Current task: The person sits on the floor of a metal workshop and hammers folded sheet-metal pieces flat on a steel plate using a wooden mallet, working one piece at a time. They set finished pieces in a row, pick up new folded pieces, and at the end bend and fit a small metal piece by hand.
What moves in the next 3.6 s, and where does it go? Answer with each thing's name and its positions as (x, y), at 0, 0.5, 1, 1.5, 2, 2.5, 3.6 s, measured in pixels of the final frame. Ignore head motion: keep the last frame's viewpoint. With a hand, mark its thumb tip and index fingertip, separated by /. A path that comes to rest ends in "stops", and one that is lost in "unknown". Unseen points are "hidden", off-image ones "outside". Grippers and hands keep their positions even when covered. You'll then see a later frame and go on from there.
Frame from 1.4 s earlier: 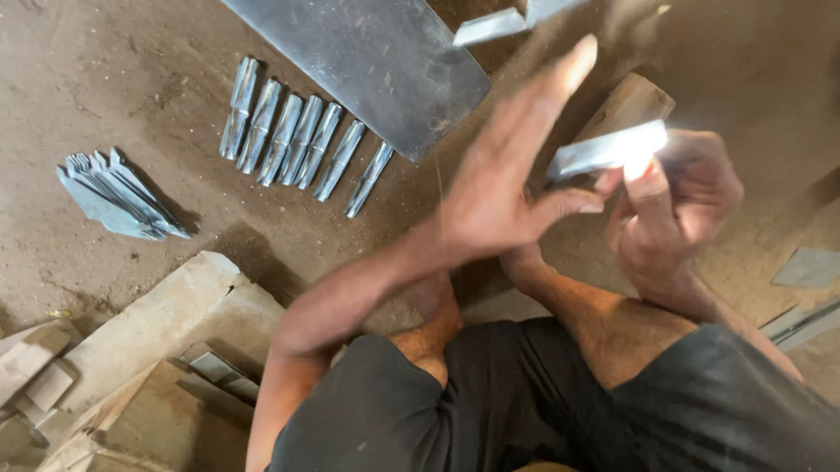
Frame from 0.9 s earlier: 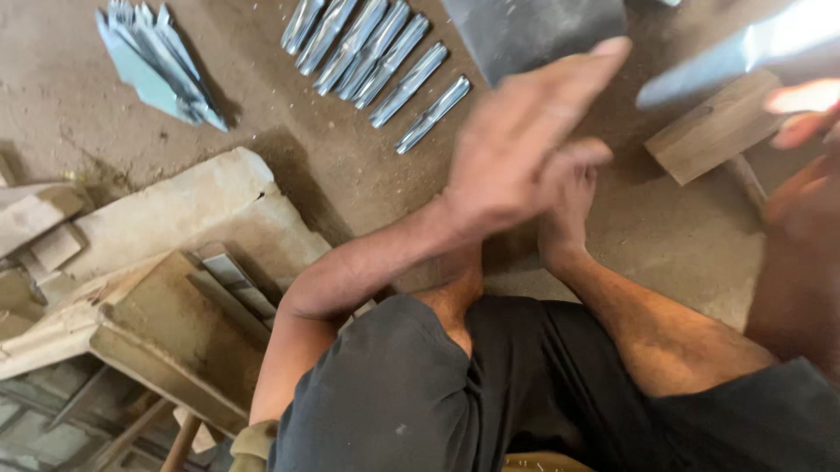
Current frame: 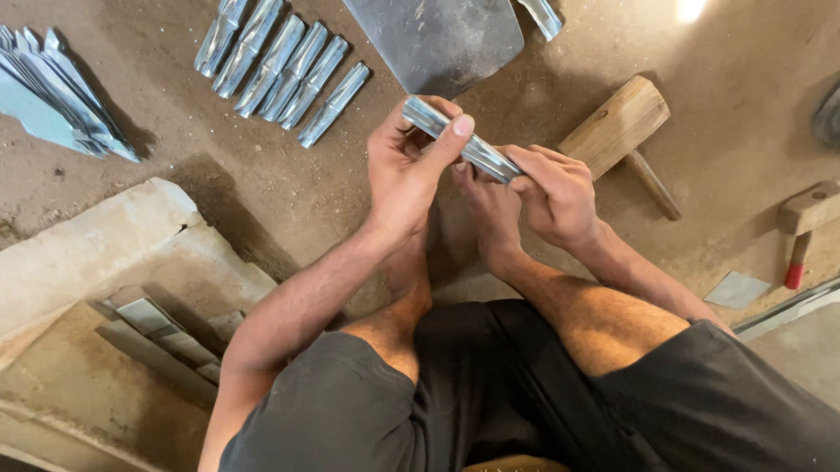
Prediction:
folded shiny sheet-metal piece: (461, 139) (518, 123) (730, 144) (495, 128) (467, 197) (610, 187) (487, 138)
left hand: (465, 127)/(457, 120) (508, 180)/(483, 110) (519, 192)/(515, 147) (499, 148)/(491, 133) (462, 210)/(456, 186) (460, 169)/(456, 142) (490, 140)/(502, 99)
right hand: (508, 184)/(504, 154) (548, 154)/(535, 157) (595, 147)/(588, 159) (537, 176)/(541, 146) (490, 207)/(485, 188) (561, 155)/(573, 140) (510, 168)/(506, 164)

